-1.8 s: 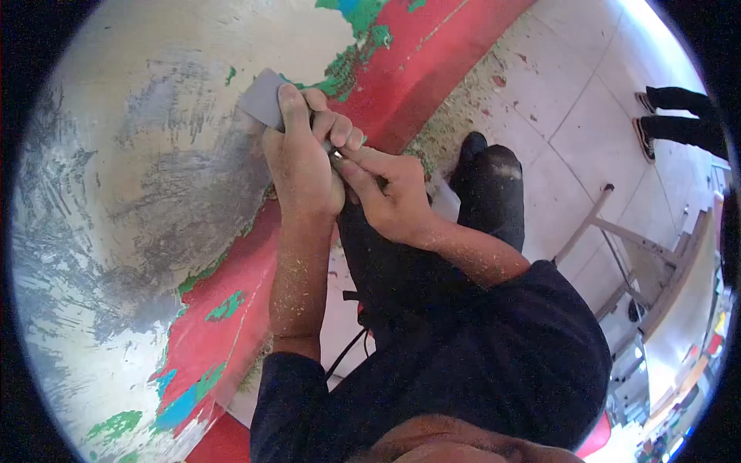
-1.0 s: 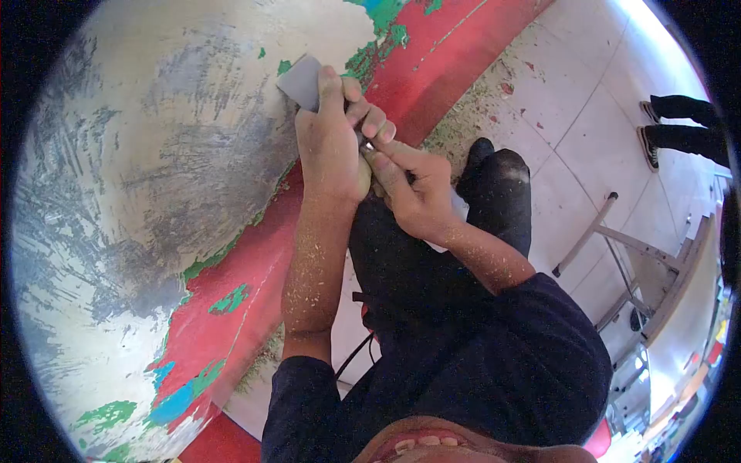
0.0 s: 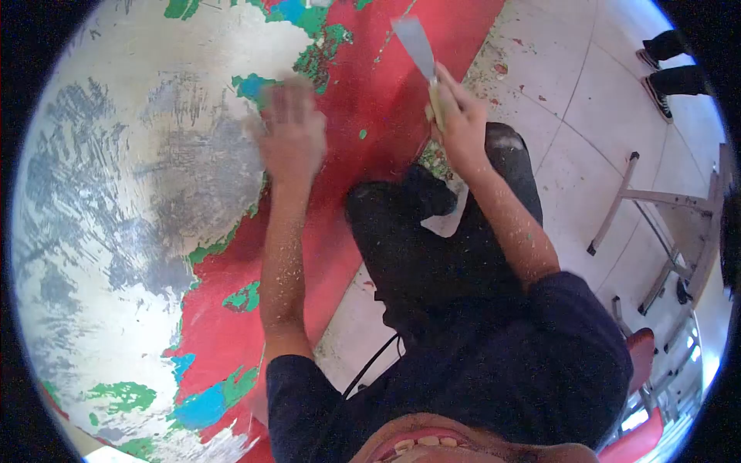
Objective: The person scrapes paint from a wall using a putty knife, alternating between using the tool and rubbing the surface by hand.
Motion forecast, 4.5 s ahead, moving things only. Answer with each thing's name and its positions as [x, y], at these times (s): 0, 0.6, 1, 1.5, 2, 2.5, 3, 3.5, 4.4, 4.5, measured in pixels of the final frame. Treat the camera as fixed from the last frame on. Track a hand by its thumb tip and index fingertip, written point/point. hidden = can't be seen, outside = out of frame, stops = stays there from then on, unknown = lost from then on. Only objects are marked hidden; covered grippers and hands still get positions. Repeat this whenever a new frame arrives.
putty knife with pale yellow handle: [430, 76] [374, 166] [426, 137] [371, 209] [338, 170] [322, 95] [413, 160] [347, 162] [288, 191] [290, 177]
left hand: [320, 114]/[303, 86] [325, 156]/[362, 136] [341, 145]/[318, 116] [334, 182]/[369, 165] [320, 138]/[353, 145] [326, 43]/[355, 67] [429, 133]/[439, 146] [354, 135]/[365, 149] [295, 158]/[305, 180] [297, 154]/[305, 173]
right hand: [439, 88]/[430, 72] [390, 188]/[381, 160] [430, 148]/[425, 134] [383, 226]/[369, 206] [401, 177]/[387, 166] [519, 287]/[539, 290] [500, 303]/[513, 312] [338, 206]/[360, 184] [292, 206]/[293, 195] [292, 197]/[290, 193]

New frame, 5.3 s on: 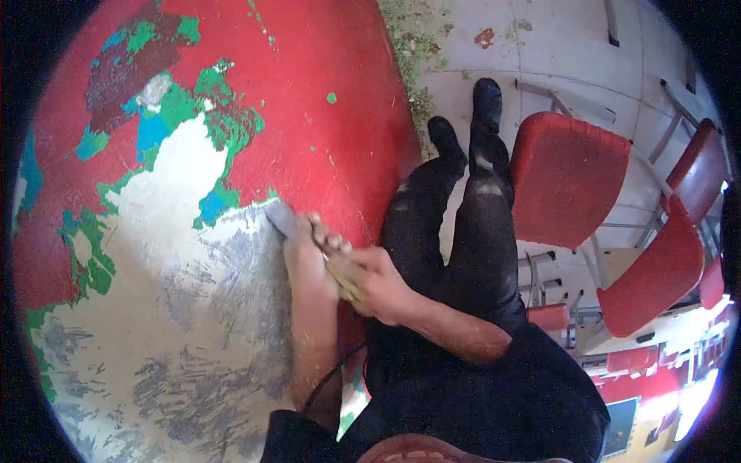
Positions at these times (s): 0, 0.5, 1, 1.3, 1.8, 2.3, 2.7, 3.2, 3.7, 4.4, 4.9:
putty knife with pale yellow handle: [315, 251] [318, 240] [323, 235] [313, 259] [326, 258] [311, 262] [325, 254] [327, 276] [329, 279] [326, 256] [324, 285]
left hand: [300, 213]/[315, 220] [297, 204]/[321, 211] [310, 196]/[322, 205] [297, 216]/[312, 227] [306, 221]/[322, 231] [300, 230]/[313, 231] [315, 229]/[324, 231] [321, 232]/[330, 239] [314, 251]/[328, 256] [316, 235]/[327, 241] [312, 255]/[326, 264]
right hand: [334, 253]/[336, 276] [338, 277]/[331, 244] [341, 256]/[337, 249] [334, 274]/[317, 267] [342, 274]/[322, 260] [336, 300]/[325, 268] [349, 279]/[340, 267] [347, 304]/[337, 287] [344, 301]/[336, 288] [341, 280]/[330, 259] [348, 306]/[338, 297]

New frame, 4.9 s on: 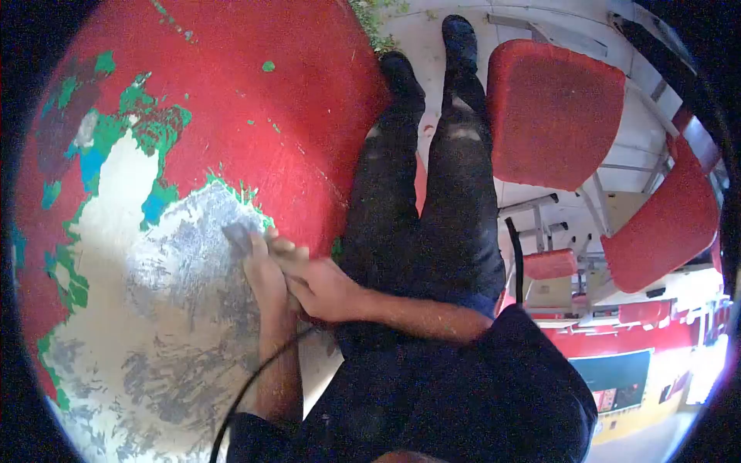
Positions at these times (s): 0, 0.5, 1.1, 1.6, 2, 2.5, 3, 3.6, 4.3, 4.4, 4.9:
putty knife with pale yellow handle: [269, 257] [283, 247] [283, 238] [279, 233] [291, 250] [288, 255] [288, 241] [288, 243] [277, 244] [284, 255] [297, 248]
left hand: [254, 229]/[274, 234] [272, 224]/[285, 228] [270, 211]/[284, 218] [268, 209]/[283, 213] [282, 225]/[295, 228] [271, 227]/[285, 231] [278, 220]/[289, 225] [277, 220]/[289, 222] [259, 223]/[282, 227] [263, 231]/[292, 234] [277, 227]/[308, 225]
right hand: [290, 276]/[282, 268] [300, 267]/[290, 257] [297, 255]/[290, 248] [294, 252]/[284, 242] [307, 266]/[301, 260] [304, 273]/[294, 264] [299, 255]/[285, 243] [304, 261]/[294, 257] [290, 265]/[274, 252] [298, 268]/[280, 251] [311, 278]/[303, 239]

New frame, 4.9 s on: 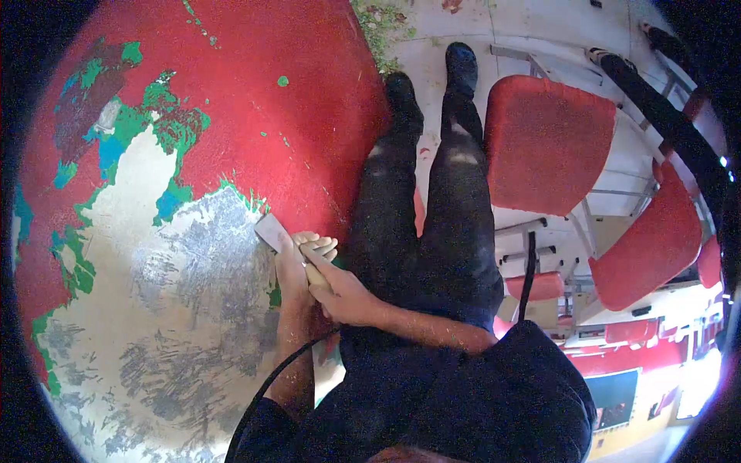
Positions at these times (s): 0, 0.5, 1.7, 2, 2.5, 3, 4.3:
putty knife with pale yellow handle: [301, 257] [301, 259] [296, 239] [296, 239] [306, 243] [296, 239] [297, 224]
left hand: [283, 236]/[312, 236] [281, 240]/[301, 230] [281, 223]/[300, 217] [277, 217]/[301, 210] [288, 221]/[310, 217] [276, 222]/[298, 218] [280, 202]/[296, 196]
right hand: [313, 286]/[308, 249] [317, 280]/[306, 256] [313, 258]/[303, 244] [311, 257]/[302, 240] [324, 255]/[312, 240] [314, 259]/[302, 244] [313, 239]/[301, 223]

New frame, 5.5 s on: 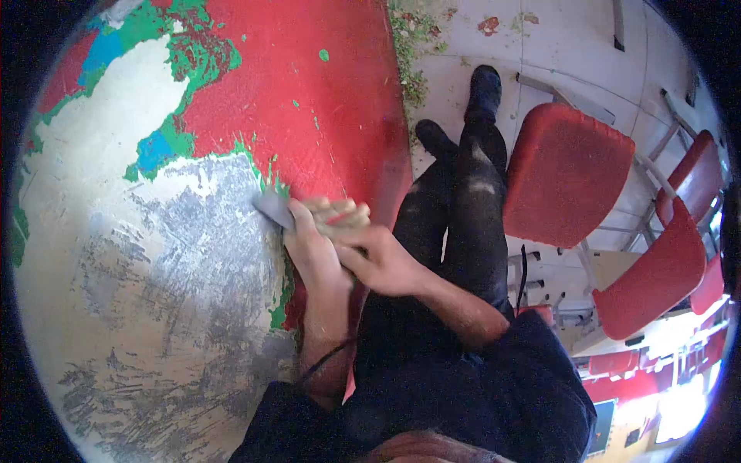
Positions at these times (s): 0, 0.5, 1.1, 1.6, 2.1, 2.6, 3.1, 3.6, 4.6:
putty knife with pale yellow handle: [315, 231] [346, 253] [334, 213] [330, 213] [341, 195] [354, 208] [341, 202] [336, 201] [344, 202]
left hand: [292, 204]/[321, 202] [313, 226]/[358, 207] [292, 198]/[330, 162] [297, 210]/[331, 190] [308, 182]/[339, 169] [309, 221]/[328, 186] [306, 203]/[332, 189] [292, 204]/[324, 193] [300, 200]/[331, 195]
right hand: [337, 247]/[318, 226] [370, 275]/[355, 235] [360, 228]/[332, 188] [348, 216]/[336, 205] [356, 199]/[344, 187] [384, 214]/[364, 200] [366, 199]/[366, 202] [365, 198]/[365, 198] [368, 205]/[362, 199]

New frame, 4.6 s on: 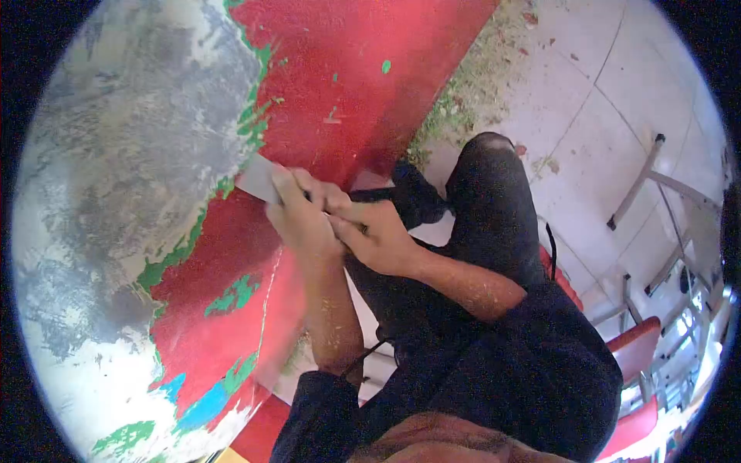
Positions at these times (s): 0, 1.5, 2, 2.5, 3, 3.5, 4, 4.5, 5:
putty knife with pale yellow handle: [310, 204] [302, 169] [295, 190] [309, 185] [309, 176] [312, 187] [308, 195] [311, 201] [301, 182]
left hand: [270, 166]/[305, 185] [267, 124]/[300, 158] [261, 149]/[292, 182] [279, 142]/[304, 172] [274, 117]/[303, 153] [275, 141]/[303, 171] [274, 147]/[298, 186] [277, 156]/[307, 185] [266, 135]/[287, 170]
right hand: [332, 224]/[328, 216] [328, 209]/[321, 202] [325, 210]/[321, 202] [336, 204]/[333, 211] [331, 193]/[323, 186] [335, 208]/[327, 203] [329, 216]/[331, 215] [336, 219]/[333, 217] [326, 201]/[325, 200]

